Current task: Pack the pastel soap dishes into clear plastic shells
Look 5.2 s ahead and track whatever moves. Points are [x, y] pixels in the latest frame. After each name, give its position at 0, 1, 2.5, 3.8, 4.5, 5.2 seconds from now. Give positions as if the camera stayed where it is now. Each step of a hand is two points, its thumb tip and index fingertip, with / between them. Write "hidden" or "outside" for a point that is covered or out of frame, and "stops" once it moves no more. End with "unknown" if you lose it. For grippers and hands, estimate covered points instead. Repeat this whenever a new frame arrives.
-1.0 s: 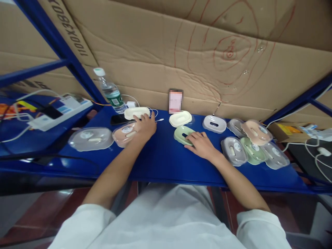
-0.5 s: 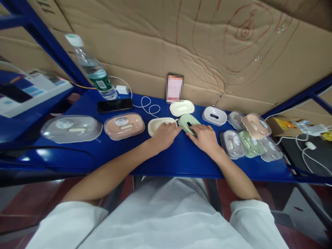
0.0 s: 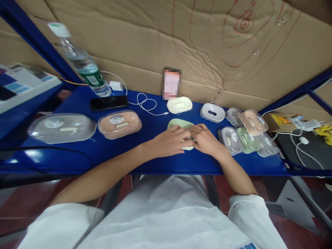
green soap dish: [179, 127] [180, 134] [176, 129] [177, 129] [132, 92] [122, 98]
cream soap dish tray: [187, 146] [179, 143] hidden hidden hidden hidden
clear plastic lid: hidden hidden [177, 127] [178, 127] [132, 89] [123, 95]
cream soap dish tray: [179, 104] [180, 103] [160, 113] [160, 113] [160, 113] [164, 112]
lavender soap dish: [213, 113] [213, 113] [213, 113] [213, 113] [213, 113] [198, 120]
left hand: [183, 150]/[189, 144] [176, 125]/[180, 115] [169, 137]/[175, 115] [174, 140]/[177, 119] [142, 101]/[121, 84] [164, 122]/[163, 110]
right hand: [185, 139]/[182, 135] [189, 124]/[185, 121] [181, 136]/[171, 132] [184, 134]/[179, 121] [175, 133]/[168, 122] [196, 129]/[193, 120]

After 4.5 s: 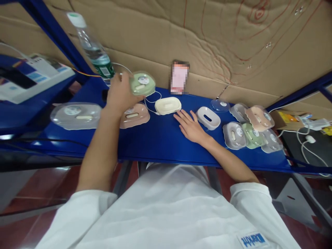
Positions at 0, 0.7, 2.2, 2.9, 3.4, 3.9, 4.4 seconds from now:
green soap dish: [142, 84] [133, 90] stops
clear plastic lid: [142, 82] [134, 87] stops
cream soap dish tray: [168, 105] [172, 105] [182, 127] [182, 128] hidden hidden hidden
lavender soap dish: [209, 118] [206, 115] [184, 118] [183, 118] [179, 116] [176, 114] [163, 101]
clear plastic lid: [220, 105] [220, 105] [200, 109] [192, 108] [180, 114] [177, 111] [164, 98]
left hand: [151, 93]/[131, 77] [171, 115]/[170, 104] [173, 127]/[177, 118] [174, 126]/[176, 113] [173, 125]/[173, 109] [172, 122]/[169, 108] [164, 111]/[159, 93]
right hand: [181, 126]/[174, 116] [201, 123]/[198, 114] [197, 116]/[196, 107] [196, 115]/[195, 107] [186, 124]/[179, 116] [184, 126]/[184, 109] [191, 122]/[187, 113]

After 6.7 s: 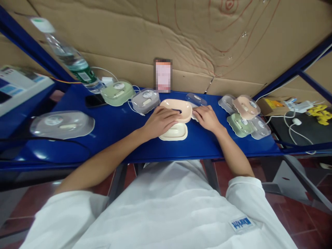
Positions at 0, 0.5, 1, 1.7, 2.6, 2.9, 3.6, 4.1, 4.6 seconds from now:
lavender soap dish: [145, 101] [145, 101] [150, 99] [155, 102] [162, 98] [160, 92] [148, 94] [141, 90] [141, 90]
pink soap dish: [176, 110] [170, 108] [180, 108] stops
lavender soap dish: [195, 114] [190, 107] [198, 101] [216, 97] stops
cream soap dish tray: hidden [190, 119] [190, 119] [191, 120] [193, 121] [196, 122] [202, 120] stops
pink soap dish: [246, 107] [246, 107] [246, 107] [246, 107] [246, 107] [246, 107] [242, 104] [192, 97] [169, 98]
clear plastic lid: [250, 105] [250, 105] [250, 105] [250, 105] [250, 105] [250, 105] [244, 102] [201, 99] [183, 88]
left hand: [177, 121]/[182, 118] [170, 114]/[174, 109] [152, 102]/[147, 94] [152, 97]/[148, 93] [160, 104]/[161, 101] [160, 101]/[162, 96] [155, 102]/[152, 87] [172, 115]/[169, 90] [166, 100]/[163, 91]
right hand: [193, 112]/[191, 112] [193, 112]/[190, 110] [197, 111]/[191, 105] [187, 118]/[184, 114] [189, 115]/[187, 111] [192, 111]/[190, 109] [235, 109]/[251, 98] [194, 111]/[202, 91] [183, 96]/[182, 84]

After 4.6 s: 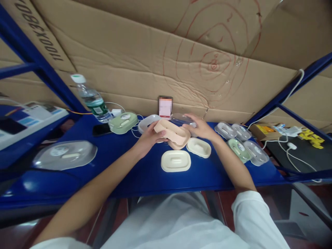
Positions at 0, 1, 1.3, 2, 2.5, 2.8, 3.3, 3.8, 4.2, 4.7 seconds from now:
pink soap dish: [171, 132] [187, 118] [188, 121] stops
clear plastic lid: [183, 120] [193, 125] hidden hidden hidden hidden hidden hidden hidden hidden
cream soap dish tray: hidden [174, 133] [174, 134] [187, 133] stops
green soap dish: [240, 150] [240, 150] [240, 150] [233, 157] [180, 136] [175, 137] [173, 133] [191, 124] [194, 125] [201, 126]
clear plastic lid: [241, 147] [241, 147] [239, 150] [235, 155] [178, 132] [195, 125] [188, 119] stops
left hand: [167, 132]/[165, 123] [170, 138]/[163, 120] [169, 141]/[163, 125] [178, 132]/[173, 119] [176, 138]/[169, 123] [172, 138]/[165, 122] [173, 140]/[167, 120] [167, 132]/[159, 116] [166, 136]/[162, 124] [176, 147]/[178, 140]
right hand: [183, 126]/[181, 116] [187, 118]/[185, 120] [205, 114]/[203, 112] [235, 161]/[237, 153] [183, 138]/[180, 131] [193, 127]/[192, 119] [179, 146]/[172, 135] [195, 127]/[194, 126] [207, 122]/[202, 119] [219, 129]/[223, 124]

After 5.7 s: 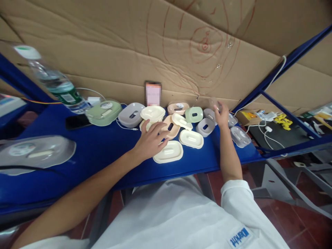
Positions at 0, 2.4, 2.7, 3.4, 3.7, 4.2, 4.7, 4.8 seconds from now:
green soap dish: [104, 113] [108, 109] [107, 111] [110, 108] [110, 110] [107, 109] [90, 111] [90, 111]
clear plastic lid: [105, 109] [106, 107] [106, 108] [109, 104] [109, 105] [106, 107] [93, 107] [93, 107]
lavender soap dish: [210, 115] [207, 111] [210, 110] [181, 99] [180, 94] [167, 96] [134, 113] [134, 115]
cream soap dish tray: hidden hidden [208, 111] [181, 104] [181, 102] [171, 103] [160, 105] [158, 106]
left hand: [166, 138]/[170, 136] [110, 114]/[100, 102] [108, 114]/[99, 104] [108, 109]/[106, 106] [104, 108]/[103, 106] [115, 108]/[116, 107] [141, 119]/[138, 107] [143, 120]/[137, 106]
right hand: [215, 105]/[216, 102] [205, 114]/[209, 114] [211, 105]/[209, 107] [183, 95]/[182, 97] [182, 87]/[181, 91] [172, 90]/[172, 92] [137, 110]/[139, 112] [136, 113]/[138, 114]

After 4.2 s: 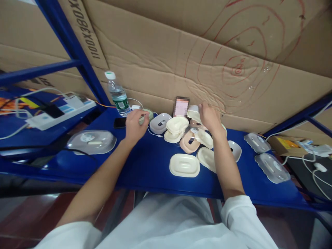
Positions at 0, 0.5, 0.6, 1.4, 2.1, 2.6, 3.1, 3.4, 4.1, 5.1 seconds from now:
green soap dish: [146, 117] [136, 118] [136, 118] [136, 118] [136, 118] [139, 118] [150, 103] [155, 103] [176, 105] [237, 133]
cream soap dish tray: hidden hidden hidden hidden hidden hidden [152, 119] [143, 130] [143, 130] [147, 146]
clear plastic lid: [145, 115] [138, 115] [138, 115] [138, 115] [138, 115] [140, 115] [137, 104] [168, 115] [141, 110] [141, 118]
lavender soap dish: [194, 111] [165, 122] [164, 124] [191, 104] [184, 120] [182, 122] [181, 123] [182, 120] stops
cream soap dish tray: [195, 117] [185, 117] [183, 118] [165, 119] [160, 120] stops
left hand: [151, 116]/[151, 115] [169, 129]/[168, 118] [170, 130]/[167, 117] [168, 128]/[156, 108] [162, 127]/[156, 115] [143, 122]/[139, 111] [144, 110]/[135, 102] [168, 132]/[161, 116] [147, 117]/[140, 109] [146, 152]/[143, 141]
right hand: [199, 106]/[199, 108] [168, 120]/[168, 122] [166, 123]/[167, 124] [196, 107]/[191, 106] [186, 120]/[184, 122] [183, 124]/[180, 122] [178, 122]/[176, 117] unknown

